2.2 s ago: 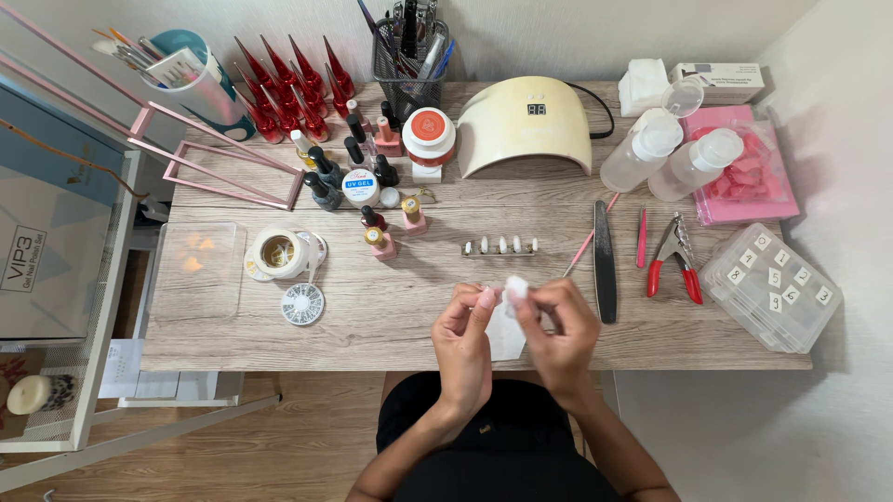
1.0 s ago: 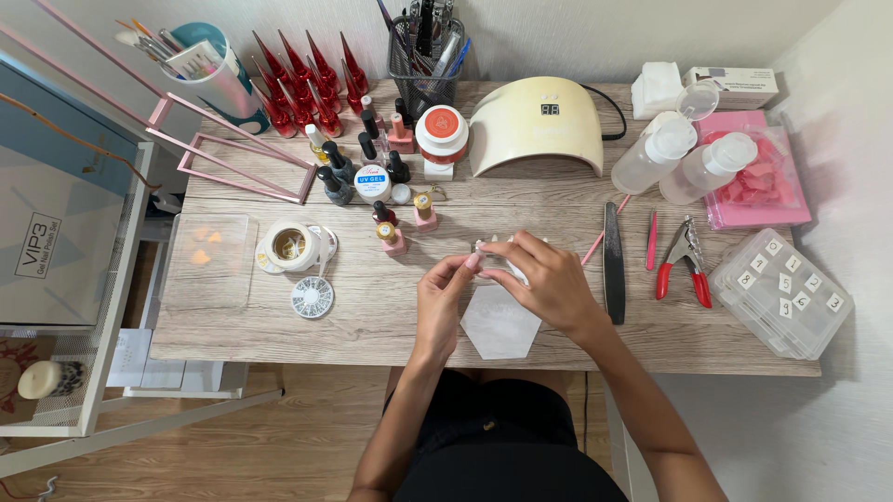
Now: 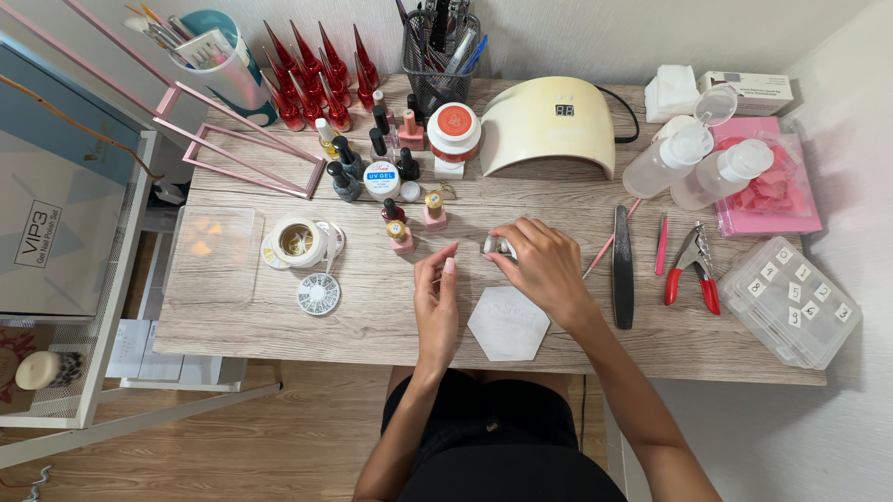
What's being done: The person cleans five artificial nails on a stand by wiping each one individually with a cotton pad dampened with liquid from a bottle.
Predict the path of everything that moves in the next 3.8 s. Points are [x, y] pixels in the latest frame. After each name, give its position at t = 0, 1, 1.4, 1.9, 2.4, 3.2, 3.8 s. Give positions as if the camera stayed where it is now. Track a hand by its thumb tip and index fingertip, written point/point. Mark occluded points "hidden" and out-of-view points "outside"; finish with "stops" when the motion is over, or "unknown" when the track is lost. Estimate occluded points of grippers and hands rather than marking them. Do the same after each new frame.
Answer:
white cotton pad: hidden hidden hidden hidden [528, 271] [550, 285] [532, 295]
clear artificial nail: hidden hidden hidden [504, 243] [494, 258] [507, 281] [514, 286]
left hand: [450, 261]/[455, 241] [449, 260]/[456, 241] [450, 259]/[458, 241] [451, 260]/[460, 243] [480, 266]/[489, 248] [500, 281]/[509, 267] [507, 288]/[510, 277]
right hand: [493, 256]/[496, 237] [489, 254]/[492, 236] [489, 254]/[492, 234] [508, 257]/[508, 233] [503, 264]/[507, 244] [556, 288]/[543, 237] [535, 297]/[533, 289]

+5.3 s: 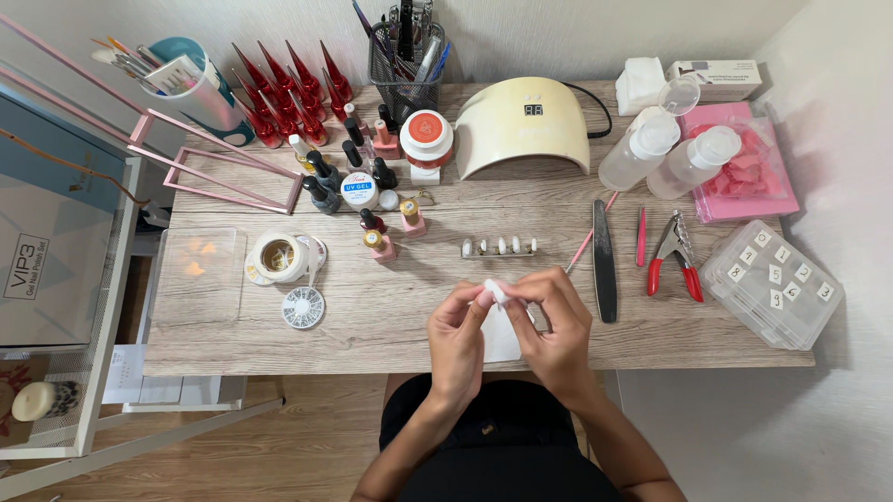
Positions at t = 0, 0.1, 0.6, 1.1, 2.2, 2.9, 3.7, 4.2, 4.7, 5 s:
white cotton pad: [495, 291] [500, 278] [497, 295] [499, 290] [526, 293] [526, 284] [523, 279] [543, 280] [557, 283] [553, 286]
clear artificial nail: [490, 290] [492, 285] [487, 290] [490, 294] [512, 300] [510, 300] [507, 300] [506, 299] [513, 291] [507, 291]
left hand: [489, 292]/[493, 281] [488, 292]/[491, 281] [488, 292]/[477, 268] [492, 296]/[471, 265] [516, 307]/[512, 288] [507, 303]/[503, 307] [501, 306]/[502, 302] [496, 303]/[499, 298] [495, 303]/[508, 291] [498, 296]/[505, 294]
right hand: [504, 292]/[505, 288] [508, 285]/[509, 281] [504, 301]/[507, 294] [507, 293]/[509, 284] [529, 286]/[519, 290] [535, 292]/[523, 292] [536, 284]/[519, 281] [553, 275]/[538, 264] [521, 287]/[519, 293] [517, 283]/[516, 292]

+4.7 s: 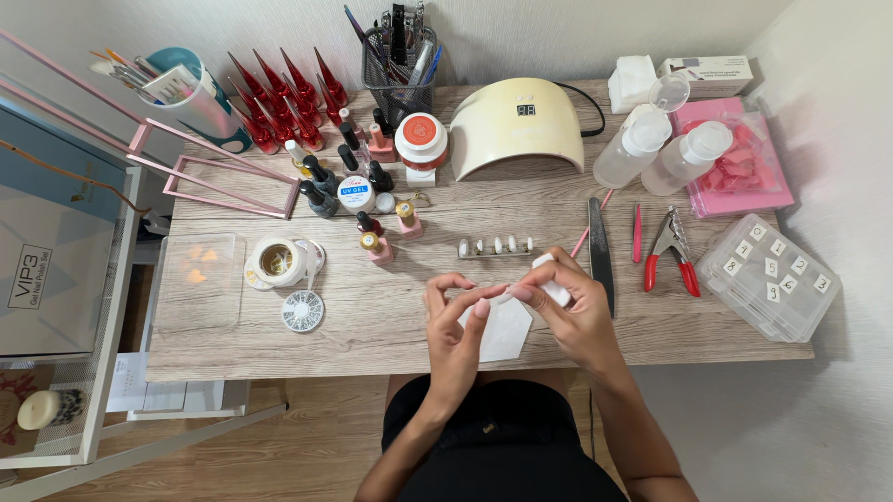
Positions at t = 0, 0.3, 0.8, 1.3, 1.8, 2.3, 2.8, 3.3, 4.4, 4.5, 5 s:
white cotton pad: [551, 282] [547, 284] [532, 279] [502, 301] [501, 293] [540, 279] [524, 299] [526, 241] [509, 230] [509, 230] [526, 230]
clear artificial nail: [508, 290] [502, 291] [484, 283] [484, 284] [487, 289] [469, 274] [479, 283] [477, 243] stops
left hand: [490, 303]/[503, 290] [493, 296]/[501, 294] [476, 285]/[488, 290] [477, 288]/[484, 306] [483, 293]/[483, 310] [460, 283]/[471, 292] [473, 285]/[487, 285] [440, 290]/[459, 269] [433, 293]/[451, 281] stops
right hand: [515, 286]/[514, 292] [511, 282]/[511, 291] [543, 279]/[523, 235] [510, 295]/[522, 286] [506, 281]/[503, 278] [524, 260]/[514, 265] [480, 293]/[479, 276] [490, 254]/[491, 238] [480, 250]/[485, 240] [481, 250]/[484, 240] [498, 258]/[496, 230]

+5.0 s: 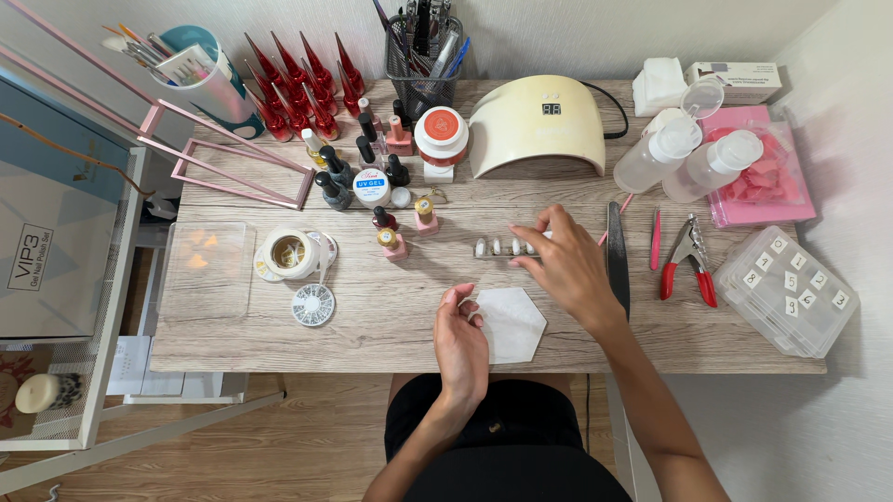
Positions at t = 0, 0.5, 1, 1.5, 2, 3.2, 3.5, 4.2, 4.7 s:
white cotton pad: [547, 236] [551, 238] [558, 301] [557, 282] [541, 298] [549, 304] [541, 313] [541, 317] [551, 315]
clear artificial nail: [516, 247] [516, 247] [520, 287] [523, 281] [528, 299] [535, 309] stops
left hand: [451, 296]/[467, 285] [469, 293]/[487, 277] [519, 293]/[526, 288] [517, 287]/[516, 294] [528, 301]/[526, 307] [542, 307]/[542, 280] [532, 314]/[542, 289] [530, 319]/[523, 299] [530, 315]/[526, 308]
right hand: [516, 262]/[516, 234] [517, 261]/[517, 241] [520, 299]/[520, 273] [560, 290]/[555, 260] [547, 295]/[548, 289] [563, 310]/[556, 296] [560, 320]/[552, 315] [557, 331]/[551, 320] [563, 328]/[553, 321]

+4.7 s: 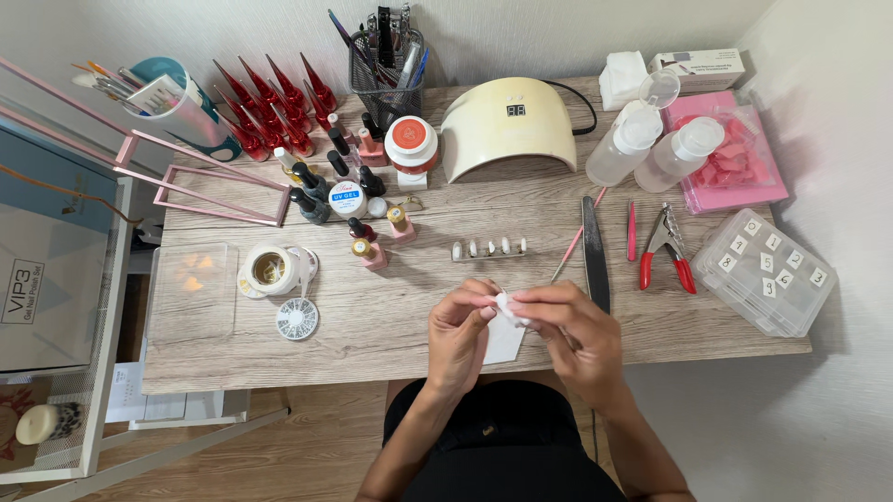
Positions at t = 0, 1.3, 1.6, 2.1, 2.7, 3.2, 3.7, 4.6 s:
white cotton pad: [511, 308] [546, 293] [516, 311] [539, 299] [519, 306] [532, 293] [517, 279] [546, 305]
clear artificial nail: [497, 305] [497, 319] [500, 325] [507, 320] [498, 302] [501, 315] [506, 322] [515, 304]
left hand: [497, 310]/[492, 304] [494, 314]/[470, 272] [510, 331]/[495, 304] [492, 318]/[512, 331] [480, 302]/[493, 326] [490, 312]/[497, 341] [494, 321]/[499, 347] [515, 313]/[509, 294]
right hand: [522, 321]/[513, 315] [553, 314]/[539, 307] [511, 330]/[506, 326] [513, 302]/[523, 320] [528, 313]/[522, 290] [529, 314]/[524, 306] [540, 298]/[525, 289] [527, 303]/[525, 303]

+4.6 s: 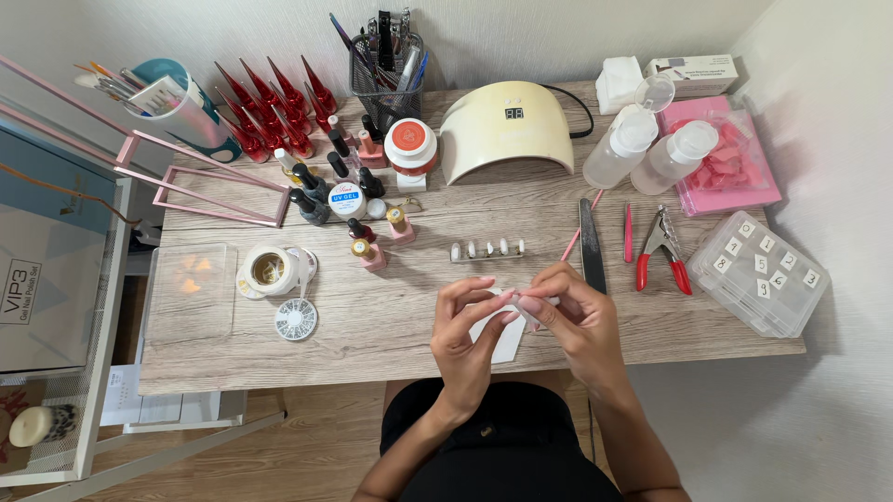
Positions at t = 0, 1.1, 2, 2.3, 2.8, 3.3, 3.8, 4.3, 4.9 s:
white cotton pad: [544, 303] [543, 289] hidden hidden hidden hidden hidden hidden [522, 305]
clear artificial nail: [513, 301] [481, 293] [486, 243] stops
clear artificial nail: [504, 247] [504, 247] [504, 247] [504, 247] [504, 247] [504, 247] [504, 247] [500, 241] [489, 278]
left hand: [513, 310]/[507, 291] [485, 296]/[479, 295] [453, 297]/[451, 273] [451, 296]/[450, 275] [452, 294]/[452, 274] [449, 294]/[449, 272] [444, 294]/[444, 276] [447, 294]/[447, 272] [491, 289]/[495, 276]
right hand: [526, 300]/[524, 300] [545, 279]/[520, 269] [490, 253]/[497, 242] [485, 251]/[492, 240] [488, 251]/[492, 240] [489, 253]/[491, 240] [503, 258]/[501, 229] [506, 253]/[506, 233] [498, 297]/[497, 263]

